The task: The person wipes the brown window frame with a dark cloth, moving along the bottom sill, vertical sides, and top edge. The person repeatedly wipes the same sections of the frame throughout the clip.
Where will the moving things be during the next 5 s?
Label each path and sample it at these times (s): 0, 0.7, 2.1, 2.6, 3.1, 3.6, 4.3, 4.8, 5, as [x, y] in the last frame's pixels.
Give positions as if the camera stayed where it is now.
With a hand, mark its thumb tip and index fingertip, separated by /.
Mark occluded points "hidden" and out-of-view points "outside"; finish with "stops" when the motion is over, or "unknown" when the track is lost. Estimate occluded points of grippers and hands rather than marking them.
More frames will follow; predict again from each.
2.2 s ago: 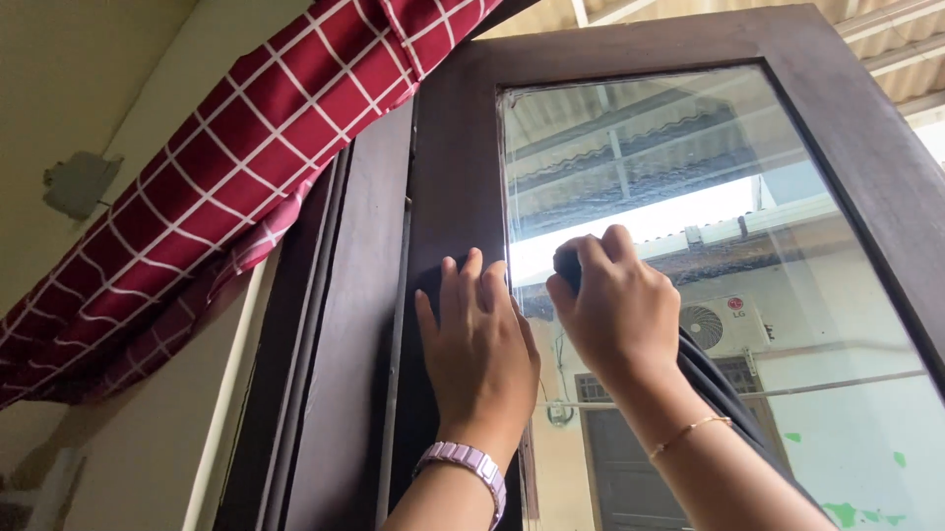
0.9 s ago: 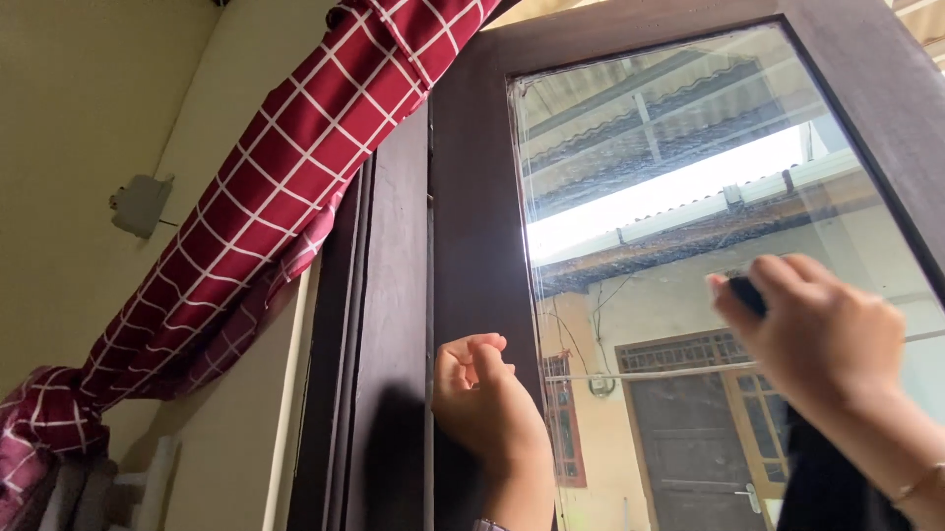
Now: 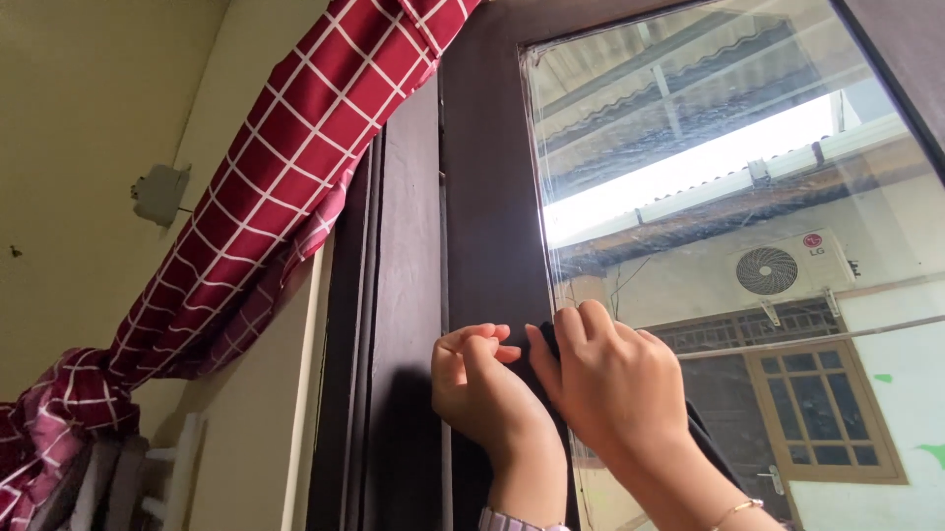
black cloth: [549, 336] outside hidden outside outside outside outside outside outside
left hand: [484, 347]/[496, 342] [587, 424]/[581, 376] [576, 526]/[557, 471] outside outside outside outside outside outside
right hand: [542, 326]/[582, 346] outside unknown

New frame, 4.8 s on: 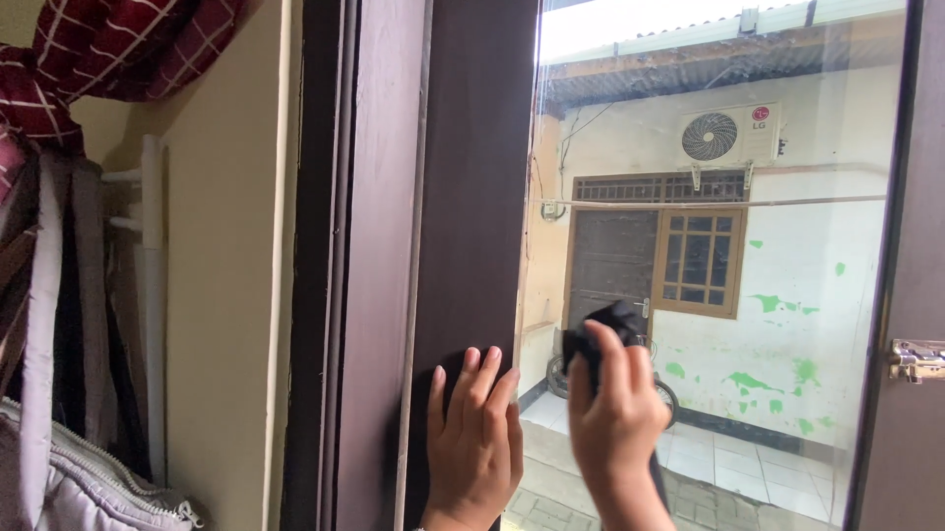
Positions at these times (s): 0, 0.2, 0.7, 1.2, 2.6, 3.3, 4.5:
black cloth: [604, 339] [559, 355] [832, 452] outside outside [470, 200] outside
left hand: [510, 404]/[514, 375] [501, 408]/[520, 390] [518, 470]/[506, 448] outside outside [424, 270]/[442, 180] outside
right hand: [588, 352]/[596, 328] [543, 378]/[551, 350] [822, 463]/[841, 435] outside outside [475, 212]/[459, 179] outside

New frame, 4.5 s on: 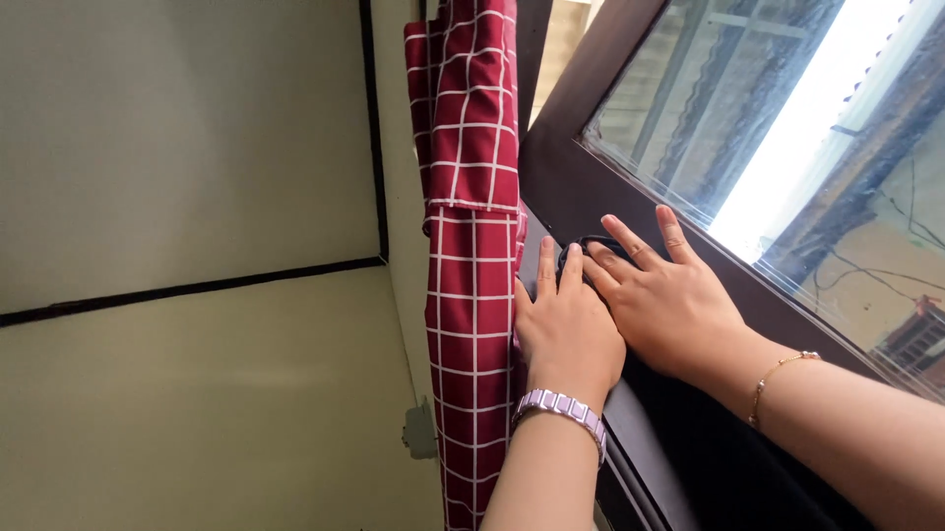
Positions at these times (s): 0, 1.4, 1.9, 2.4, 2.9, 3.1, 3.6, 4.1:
black cloth: [591, 258] [674, 335] [799, 498] outside outside outside hidden hidden
left hand: [596, 313]/[585, 256] [682, 399]/[643, 338] outside/[748, 495] outside outside unknown
right hand: [602, 309]/[574, 253] [681, 415]/[643, 334] outside/[770, 492] outside outside unknown

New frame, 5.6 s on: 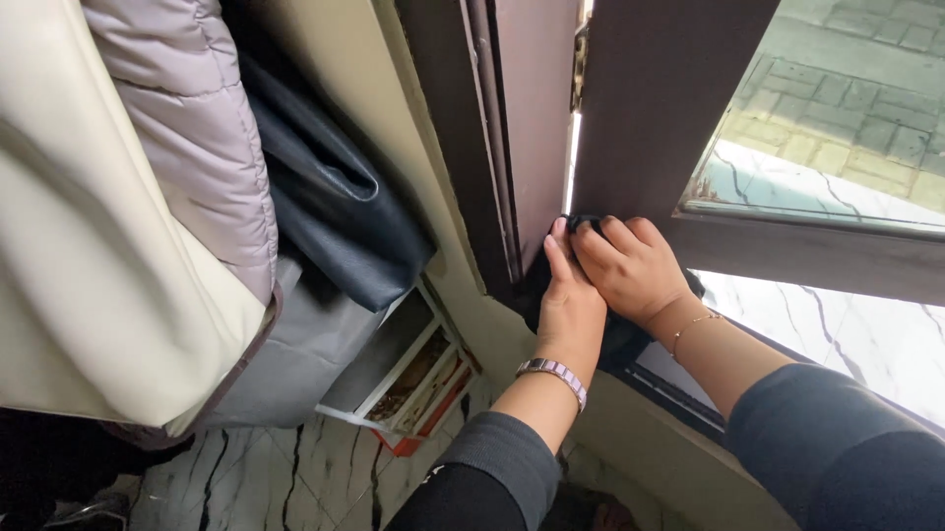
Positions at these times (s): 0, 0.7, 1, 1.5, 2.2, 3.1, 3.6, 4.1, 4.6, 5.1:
black cloth: [591, 243] [706, 277] [894, 211] outside outside outside hidden hidden hidden hidden
left hand: [582, 284]/[575, 248] [670, 274]/[685, 270] [766, 194]/[821, 160] [721, 275]/[768, 223] [739, 219]/[757, 154] outside unknown
right hand: [585, 249]/[584, 250] [741, 272]/[733, 237] [907, 240]/outside outside [907, 233]/outside unknown

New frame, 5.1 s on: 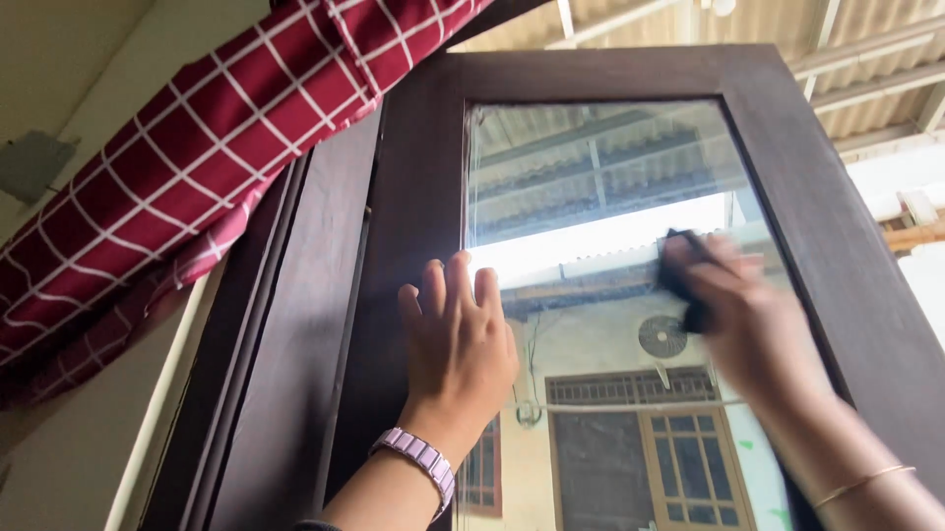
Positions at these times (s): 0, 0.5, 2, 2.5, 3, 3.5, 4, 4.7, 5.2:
black cloth: [684, 276] [710, 186] [636, 95] [577, 120] [486, 183] [743, 204] [492, 253] [822, 299] [521, 285]
left hand: [483, 319]/[488, 287] [463, 223]/[466, 203] [460, 163]/[449, 128] [461, 179]/[488, 164] [456, 222]/[451, 149] [458, 261]/[457, 212] [482, 254]/[465, 217] [472, 346]/[476, 292] [411, 336]/[406, 278]
right hand: [692, 312]/[660, 260] [721, 198]/[725, 142] [607, 115]/[638, 92] [595, 161]/[600, 108] [502, 201]/[524, 193] [716, 218]/[752, 223] [492, 287]/[509, 301] [789, 328]/[845, 351] [514, 316]/[538, 336]

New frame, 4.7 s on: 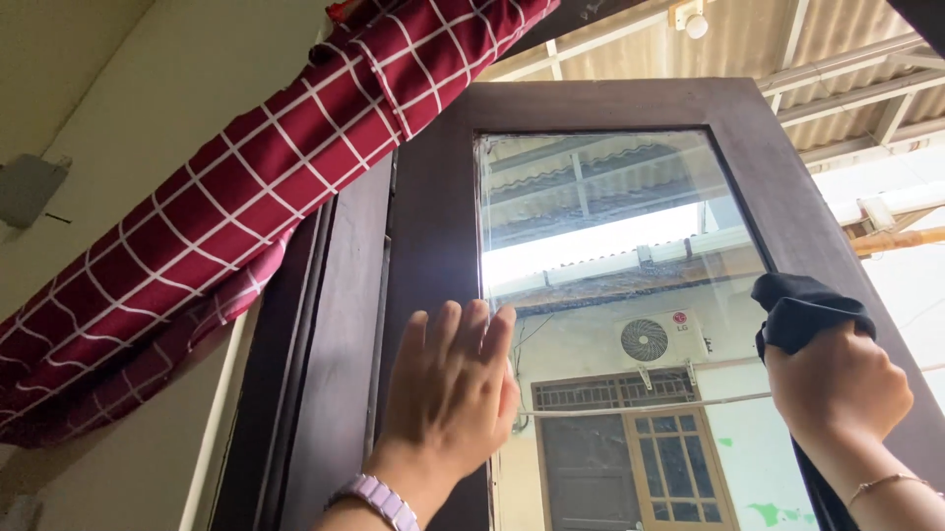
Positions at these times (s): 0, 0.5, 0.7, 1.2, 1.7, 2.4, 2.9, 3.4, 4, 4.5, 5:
black cloth: [805, 313] [535, 306] [477, 338] [614, 353] [795, 356] [484, 398] [654, 403] [771, 418] [695, 431] [888, 242] outside
left hand: [500, 368]/[504, 319] [444, 361]/[439, 308] [454, 376]/[479, 321] [591, 411]/[588, 352] [699, 434]/[700, 415] [469, 437]/[443, 375] [465, 445]/[450, 390] [463, 445]/[450, 398] [467, 439]/[451, 389] [907, 345]/[858, 204] outside
right hand: [777, 339]/[826, 359] [530, 336]/[553, 354] [485, 378]/[498, 373] [618, 363]/[633, 345] [810, 369]/[784, 346] [488, 410]/[500, 377] [668, 409]/[676, 409] [800, 444]/[804, 433] [726, 450]/[724, 431] outside outside

